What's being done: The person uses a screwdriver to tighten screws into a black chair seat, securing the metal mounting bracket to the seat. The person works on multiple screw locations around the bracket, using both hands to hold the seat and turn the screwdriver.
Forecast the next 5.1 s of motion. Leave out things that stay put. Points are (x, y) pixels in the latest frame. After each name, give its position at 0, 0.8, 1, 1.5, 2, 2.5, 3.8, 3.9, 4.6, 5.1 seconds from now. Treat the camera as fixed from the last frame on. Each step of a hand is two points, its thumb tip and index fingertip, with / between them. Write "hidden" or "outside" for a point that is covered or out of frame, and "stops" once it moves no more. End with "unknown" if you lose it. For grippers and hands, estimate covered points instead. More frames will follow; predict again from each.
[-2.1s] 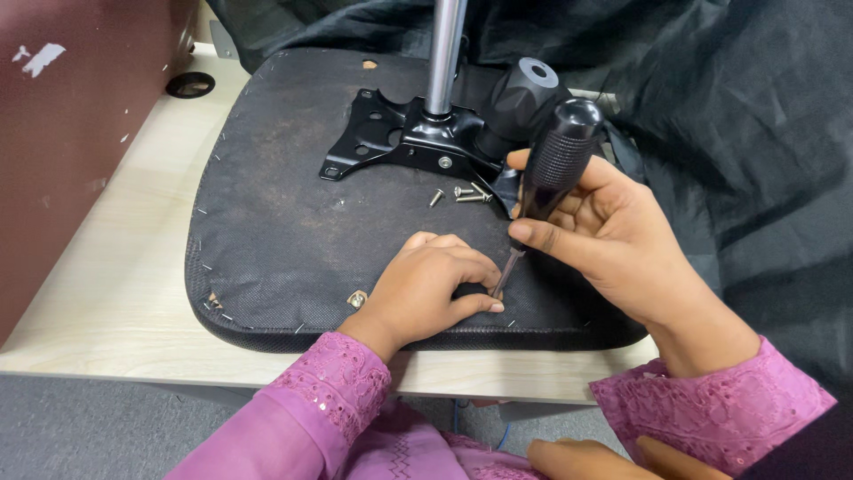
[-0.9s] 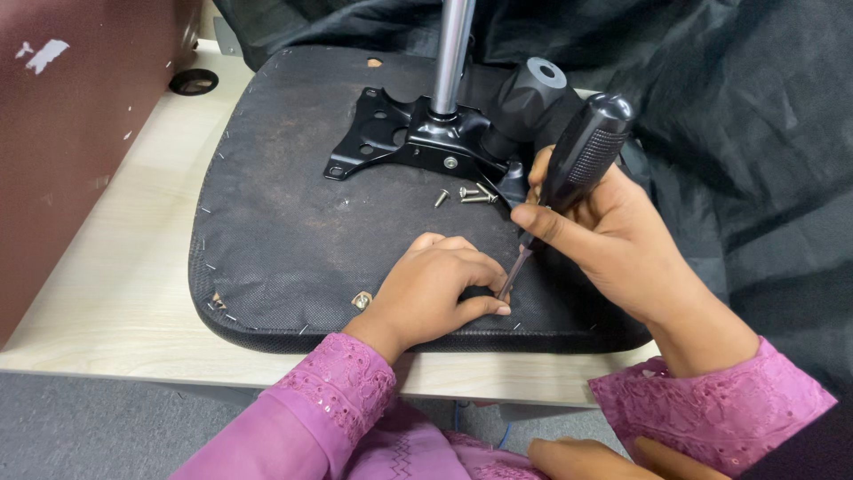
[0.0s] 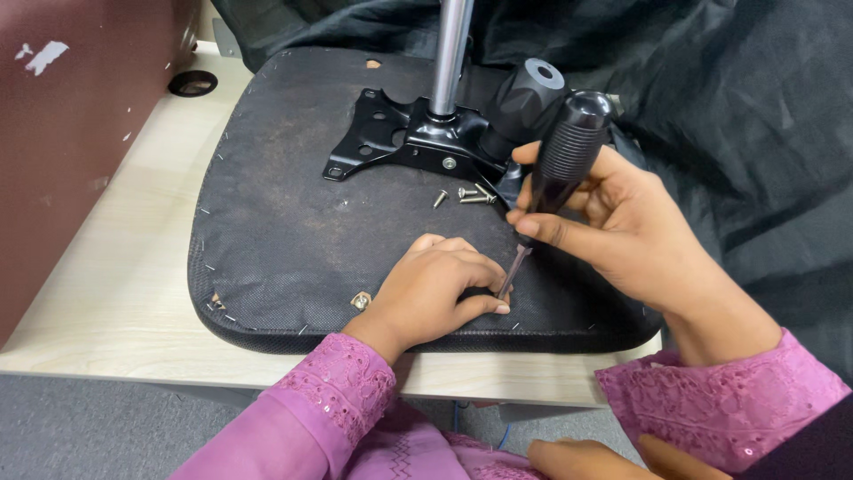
black-handled screwdriver: (552, 188) (543, 191) (565, 191) (555, 190) (599, 181) (522, 220) stops
left hand: (502, 314)/(495, 300) (505, 318)/(487, 297) (504, 317)/(489, 300) (505, 315)/(490, 298) (497, 315)/(493, 306) (499, 318)/(492, 304) (508, 316)/(493, 304) (509, 316)/(488, 301) (506, 313)/(495, 302) (493, 296)/(489, 289)
right hand: (530, 228)/(522, 161) (538, 230)/(525, 178) (529, 225)/(533, 189) (539, 232)/(526, 187) (583, 154)/(573, 137) (513, 239)/(502, 195) (512, 238)/(503, 195) (512, 239)/(503, 194) (512, 238)/(503, 195) (505, 252)/(499, 204)

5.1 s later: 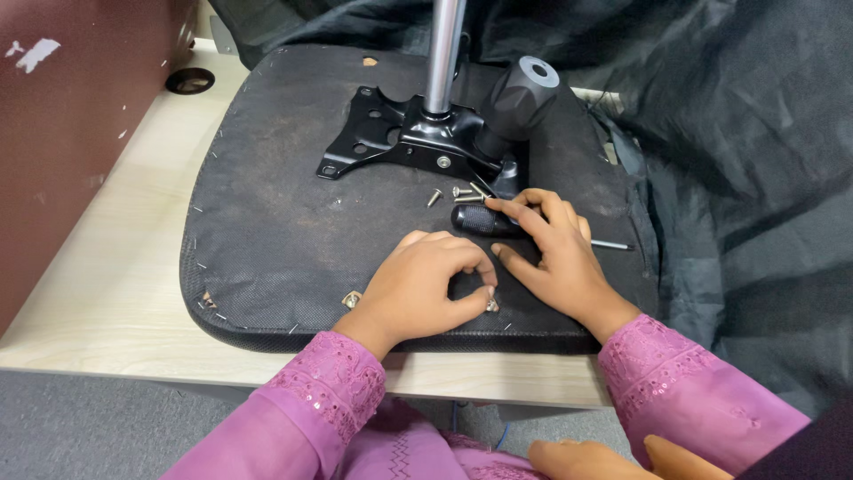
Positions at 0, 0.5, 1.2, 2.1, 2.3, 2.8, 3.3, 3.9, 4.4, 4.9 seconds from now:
left hand: (486, 297)/(481, 289) (467, 285)/(478, 295) (464, 281)/(476, 286) (464, 280)/(479, 285) (463, 281)/(479, 285) stops
right hand: (499, 253)/(493, 204) (483, 337)/(490, 223) (505, 309)/(487, 236) (498, 314)/(486, 242) (502, 312)/(484, 242) (499, 314)/(486, 246) (499, 315)/(486, 247) stops

